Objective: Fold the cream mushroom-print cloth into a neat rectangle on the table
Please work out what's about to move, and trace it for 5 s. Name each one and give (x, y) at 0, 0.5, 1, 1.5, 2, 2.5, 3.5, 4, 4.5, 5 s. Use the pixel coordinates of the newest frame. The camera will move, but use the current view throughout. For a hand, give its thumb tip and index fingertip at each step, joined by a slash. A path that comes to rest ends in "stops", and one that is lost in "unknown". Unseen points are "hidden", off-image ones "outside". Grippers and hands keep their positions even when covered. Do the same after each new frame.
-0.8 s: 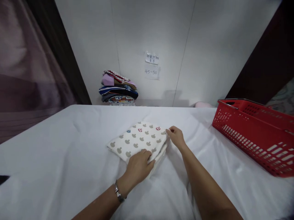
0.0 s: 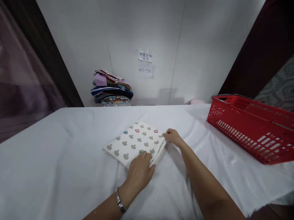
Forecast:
cream mushroom-print cloth: (136, 144) (136, 144) (135, 146) (140, 151) (140, 146) (139, 146) stops
left hand: (152, 165)/(151, 162) (153, 164)/(153, 163) (154, 171)/(156, 164) (111, 153)/(116, 141) (105, 151)/(112, 148) (124, 132)/(124, 125) (149, 136)/(146, 128) (163, 140)/(158, 139) (159, 138)/(159, 140) (165, 146)/(162, 140)
right hand: (163, 133)/(166, 135) (164, 133)/(164, 134) (154, 138)/(152, 132) (149, 146)/(147, 140) (138, 182)/(128, 165) (139, 181)/(126, 167) (132, 187)/(127, 165) (165, 137)/(168, 139) (165, 136)/(167, 135) (165, 132)/(165, 132)

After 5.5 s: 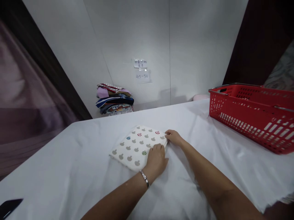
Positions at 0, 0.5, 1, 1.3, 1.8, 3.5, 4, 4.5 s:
cream mushroom-print cloth: (140, 148) (137, 148) (131, 152) (130, 152) (130, 152) (133, 154) stops
left hand: (165, 157)/(165, 148) (133, 171)/(145, 164) (141, 173)/(144, 159) (144, 173)/(146, 158) (145, 173)/(147, 159) (125, 128)/(125, 132) (130, 125)/(128, 128) (129, 127)/(126, 131)
right hand: (166, 137)/(164, 134) (162, 160)/(155, 152) (161, 139)/(159, 136) (157, 134)/(155, 128) (157, 133)/(154, 133) (152, 134)/(152, 136) (150, 135)/(149, 133) (152, 132)/(152, 133)

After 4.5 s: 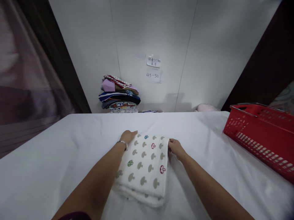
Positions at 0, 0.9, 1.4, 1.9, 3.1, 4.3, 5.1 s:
left hand: (138, 131)/(132, 135) (141, 130)/(136, 134) (140, 140)/(132, 137) (141, 143)/(133, 138) (143, 151)/(137, 140) (131, 185)/(139, 170) (160, 145)/(158, 138)
right hand: (167, 144)/(166, 144) (167, 142)/(168, 141) (165, 150)/(168, 140) (166, 157)/(173, 142) (166, 173)/(175, 154) (166, 175)/(172, 154) (169, 155)/(179, 144)

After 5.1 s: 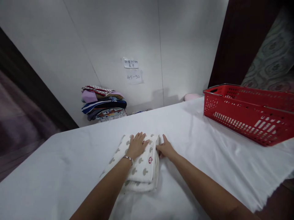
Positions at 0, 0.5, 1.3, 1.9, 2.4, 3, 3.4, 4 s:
left hand: (148, 141)/(146, 135) (146, 136)/(144, 134) (137, 133)/(136, 135) (159, 170)/(155, 153) (149, 170)/(157, 156) (155, 167)/(154, 164) (149, 165)/(153, 159) (153, 163)/(153, 162)
right hand: (156, 147)/(165, 135) (156, 140)/(162, 130) (158, 139)/(162, 131) (156, 147)/(162, 135) unknown

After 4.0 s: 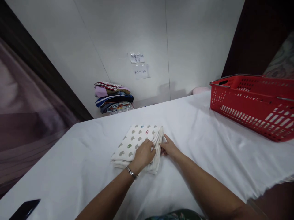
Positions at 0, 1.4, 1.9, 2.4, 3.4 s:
left hand: (154, 150)/(154, 149) (155, 149)/(156, 149) (158, 148)/(158, 152) (156, 150)/(157, 151) (155, 168)/(154, 154)

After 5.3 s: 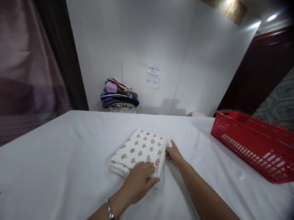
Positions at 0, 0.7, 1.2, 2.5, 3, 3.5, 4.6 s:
left hand: (157, 177)/(157, 166) (141, 134)/(138, 130) (135, 131)/(131, 130) (159, 166)/(159, 154) (143, 173)/(142, 176) (118, 167)/(126, 160) (117, 169)/(125, 166)
right hand: (165, 148)/(171, 140) (163, 145)/(169, 138) (160, 140)/(164, 135) (156, 145)/(156, 137) (147, 163)/(146, 154) (144, 173)/(140, 168) (146, 176)/(141, 174)

